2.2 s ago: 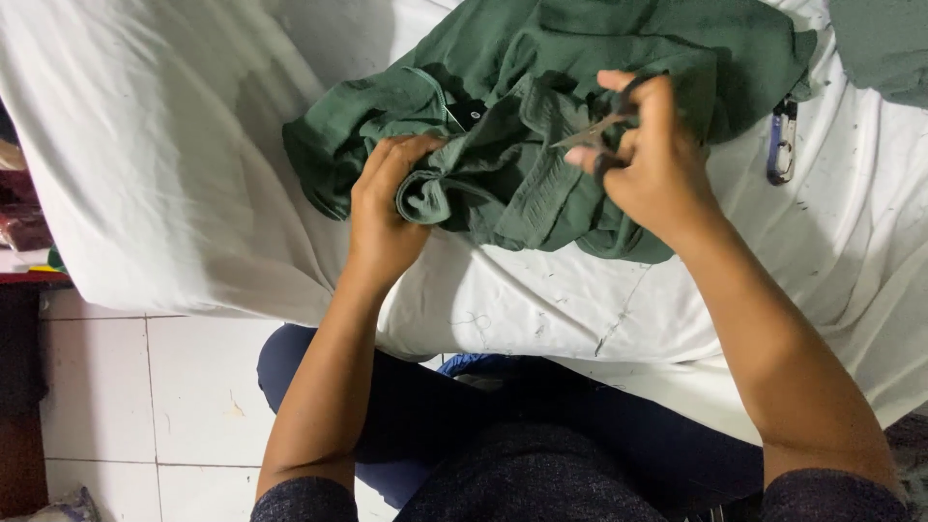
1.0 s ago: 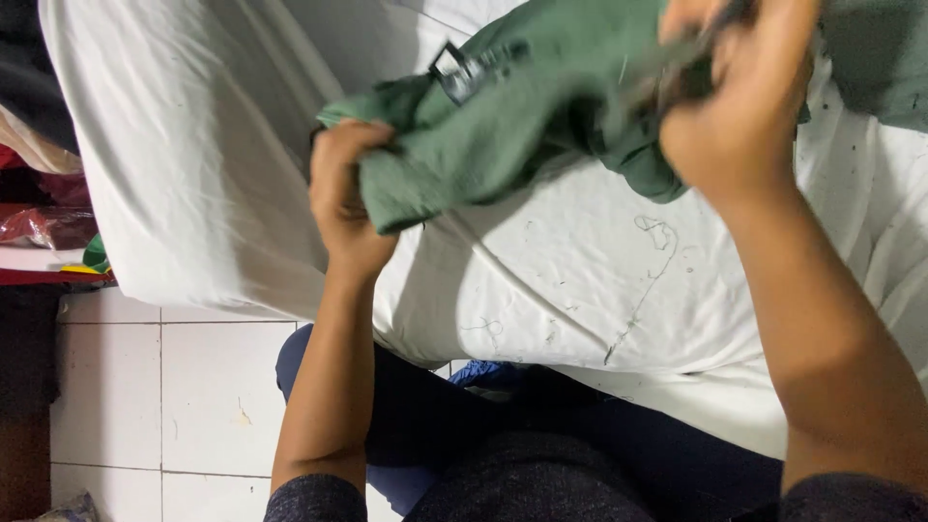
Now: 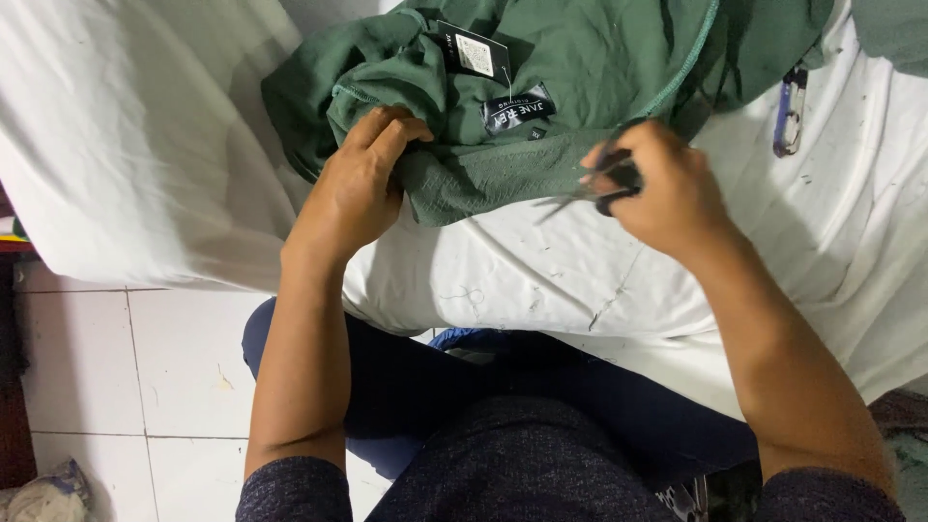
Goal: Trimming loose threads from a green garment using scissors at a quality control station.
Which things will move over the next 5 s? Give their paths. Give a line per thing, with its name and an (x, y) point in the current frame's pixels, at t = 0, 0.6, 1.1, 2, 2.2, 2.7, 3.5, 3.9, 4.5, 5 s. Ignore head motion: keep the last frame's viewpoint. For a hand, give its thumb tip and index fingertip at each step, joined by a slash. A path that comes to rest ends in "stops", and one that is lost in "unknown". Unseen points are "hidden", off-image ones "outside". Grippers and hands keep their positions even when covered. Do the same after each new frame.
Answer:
black-handled scissors: (597, 181) (669, 160) (623, 175) (783, 74) (724, 112) (562, 198) (558, 172) (609, 149) (670, 117) (634, 156)
left hand: (383, 181)/(426, 136) (369, 182)/(420, 132) (363, 175)/(414, 130) (408, 109)/(400, 145) (438, 139)/(422, 116) (417, 122)/(404, 108) (443, 162)/(444, 162) (484, 322)/(493, 316) (430, 142)/(418, 129) (396, 110)/(399, 142)
right hand: (593, 174)/(606, 157) (628, 194)/(650, 163) (601, 207)/(622, 145) (729, 74)/(789, 71) (667, 117)/(745, 70) (533, 222)/(569, 172) (542, 192)/(579, 155) (582, 158)/(630, 123) (617, 136)/(660, 107) (599, 178)/(624, 136)

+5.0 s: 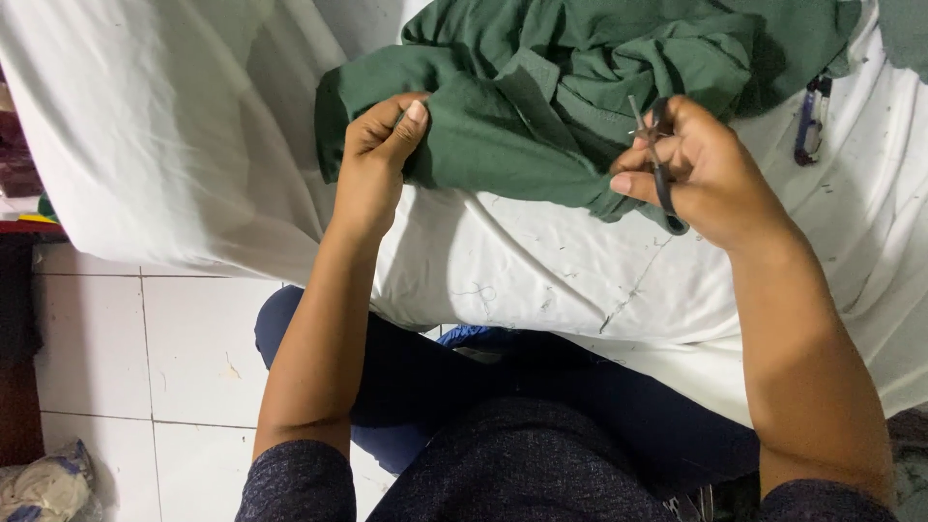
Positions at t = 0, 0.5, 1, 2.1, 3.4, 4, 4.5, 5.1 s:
green shirt with hang tag: (566, 94) (564, 97) (556, 102) (552, 110) (572, 109) (565, 108) (577, 13) (555, 81)
black-handled scissors: (654, 157) (702, 113) (672, 108) (724, 94) (691, 128) (582, 192) (612, 196) (650, 201)
left hand: (420, 102)/(421, 135) (421, 115)/(449, 110) (459, 150)/(454, 138) (475, 137)/(461, 136) (469, 145)/(465, 104) (450, 209)/(465, 138) outside (460, 198)/(455, 150)
right hand: (618, 177)/(644, 137) (636, 141)/(707, 52) (644, 134)/(689, 102) (636, 133)/(703, 34) (640, 149)/(686, 109) (585, 223)/(600, 160) (682, 32)/outside (667, 237)/(626, 185)

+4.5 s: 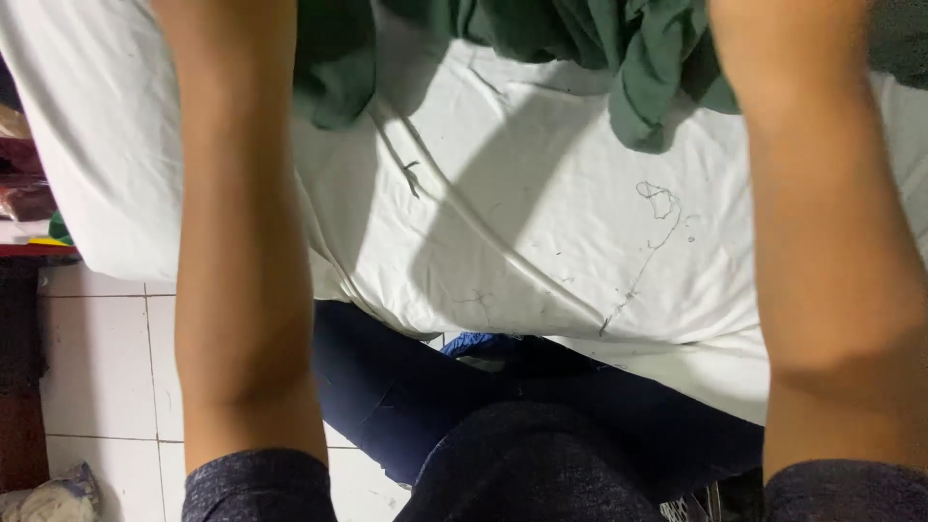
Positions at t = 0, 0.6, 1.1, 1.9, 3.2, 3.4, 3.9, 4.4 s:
green shirt with hang tag: (558, 32) (542, 95) (539, 105) (553, 112) (518, 112) (513, 112) (519, 106) (541, 98)
black-handled scissors: (601, 202) (638, 205) (652, 172) (452, 62) (513, 210) (528, 199) (646, 149) (680, 132)
left hand: (336, 16)/(346, 4) (456, 209)/(449, 163) (457, 261)/(458, 248) (422, 172)/(414, 149) (350, 128)/(348, 134) (351, 127)/(344, 119) (361, 146)/(361, 141) (485, 202)/(492, 154)
right hand: (659, 46)/(701, 8) (656, 240)/(614, 191) (614, 194)/(640, 156) (467, 94)/(475, 48) (522, 224)/(514, 200) (531, 220)/(533, 185) (587, 166)/(626, 125) (623, 161)/(674, 83)

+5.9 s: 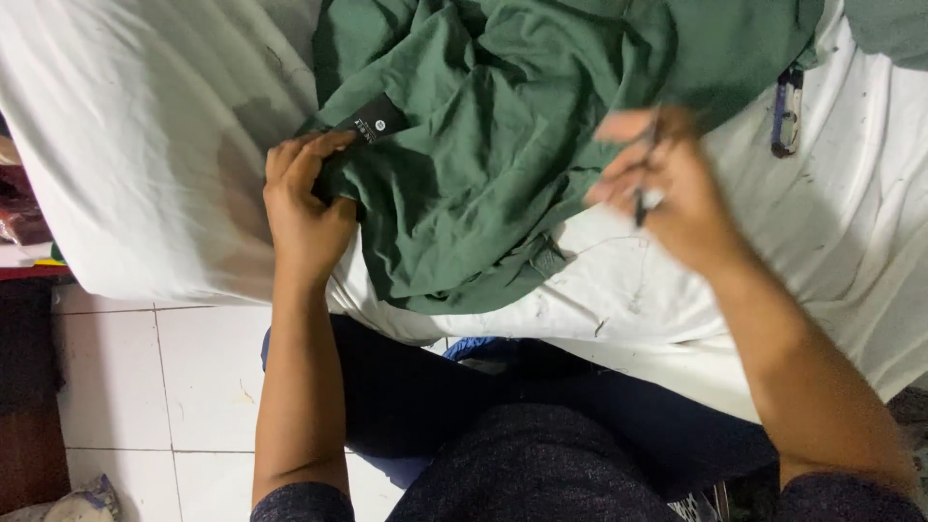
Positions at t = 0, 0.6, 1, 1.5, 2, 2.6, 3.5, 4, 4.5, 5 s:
green shirt with hang tag: (529, 123) (512, 139) (513, 139) (515, 141) (522, 141) (515, 140) (513, 136) (515, 135) (510, 130) (509, 121)
black-handled scissors: (647, 167) (607, 153) (638, 99) (631, 164) (557, 234) (596, 199) (573, 217) (591, 198) (571, 194) (600, 168)
left hand: (339, 202)/(351, 146) (424, 163)/(420, 165) (466, 220)/(457, 217) (478, 232)/(498, 228) (469, 220)/(488, 224) (490, 228)/(481, 177) (498, 229)/(486, 188) (506, 231)/(500, 201) (486, 217)/(483, 195) (387, 170)/(386, 161)
right hand: (583, 210)/(597, 148) (611, 167)/(616, 136) (613, 129)/(640, 82) (593, 194)/(639, 141) (527, 268)/(536, 227) (559, 232)/(573, 165) (540, 237)/(574, 206) (555, 208)/(593, 188) (545, 219)/(588, 199) (588, 198)/(601, 180)

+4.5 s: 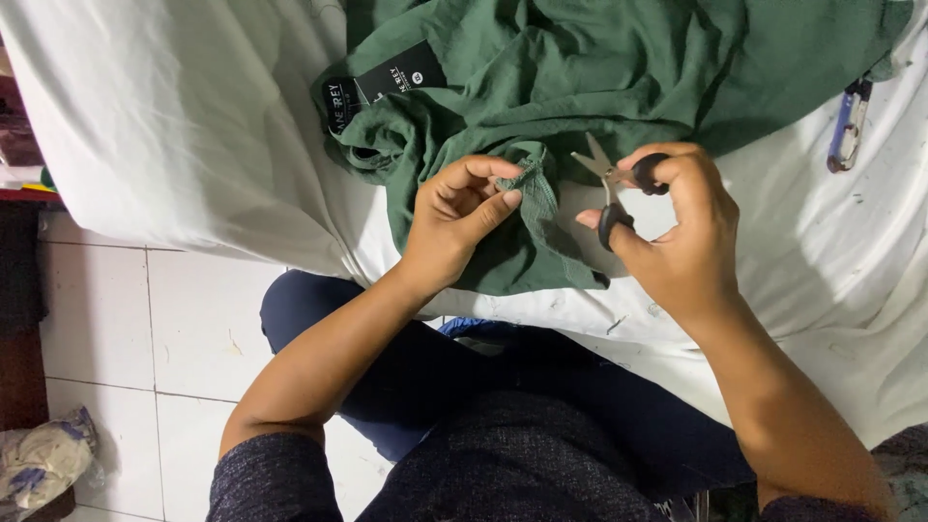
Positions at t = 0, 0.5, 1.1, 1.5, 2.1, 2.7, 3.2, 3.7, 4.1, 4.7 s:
green shirt with hang tag: (558, 101) (559, 91) (557, 102) (546, 97) (567, 102) (560, 111) (577, 105) stops
black-handled scissors: (616, 181) (649, 156) (535, 201) (655, 162) (595, 155) (623, 168) (753, 114) (773, 100) (589, 205) (777, 105)
left hand: (517, 194)/(517, 170) (417, 129)/(417, 119) (456, 136)/(454, 115) (435, 129)/(433, 117) (476, 163)/(461, 111) (514, 217)/(553, 140) (487, 158)/(513, 92) (536, 187)/(548, 173) (522, 176)/(526, 168) (457, 133)/(450, 161)
right hand: (583, 204)/(634, 188) (629, 188)/(649, 169) (518, 226)/(563, 188) (611, 177)/(655, 154) (574, 174)/(621, 141) (583, 209)/(650, 154) (683, 130)/(734, 122) (708, 117)/(756, 117) (588, 212)/(612, 178) (712, 115)/(766, 103)

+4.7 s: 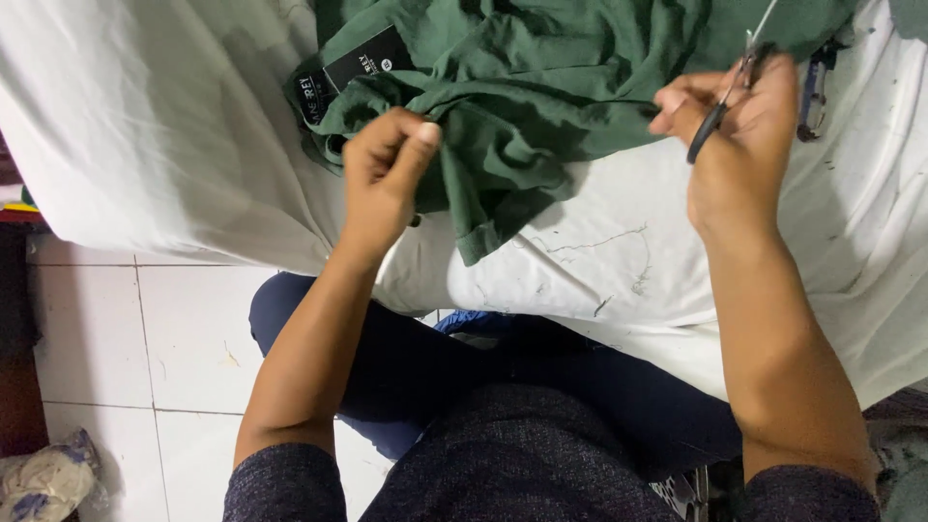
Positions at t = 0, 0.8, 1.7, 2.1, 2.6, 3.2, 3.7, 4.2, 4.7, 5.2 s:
green shirt with hang tag: (536, 87) (538, 65) (542, 69) (534, 68) (532, 66) (532, 60) (522, 56) (495, 49) (513, 53) (517, 53)
black-handled scissors: (737, 80) (631, 102) (634, 73) (547, 138) (633, 207) (667, 100) (621, 105) (743, 42) (737, 44) (758, 63)
left hand: (426, 127)/(422, 155) (452, 167)/(448, 140) (445, 126)/(445, 129) (468, 134)/(464, 123) (435, 115)/(437, 131) (378, 104)/(386, 126) (344, 101)/(355, 123) (237, 91)/(261, 106) (333, 88)/(315, 62) (331, 91)/(345, 67)
right hand: (676, 94)/(726, 78) (646, 117)/(665, 81) (631, 92)/(670, 54) (559, 132)/(562, 110) (620, 191)/(609, 175) (666, 114)/(685, 71) (621, 101)/(647, 74) (736, 64)/(786, 18) (697, 61)/(765, 35) (694, 74)/(742, 47)

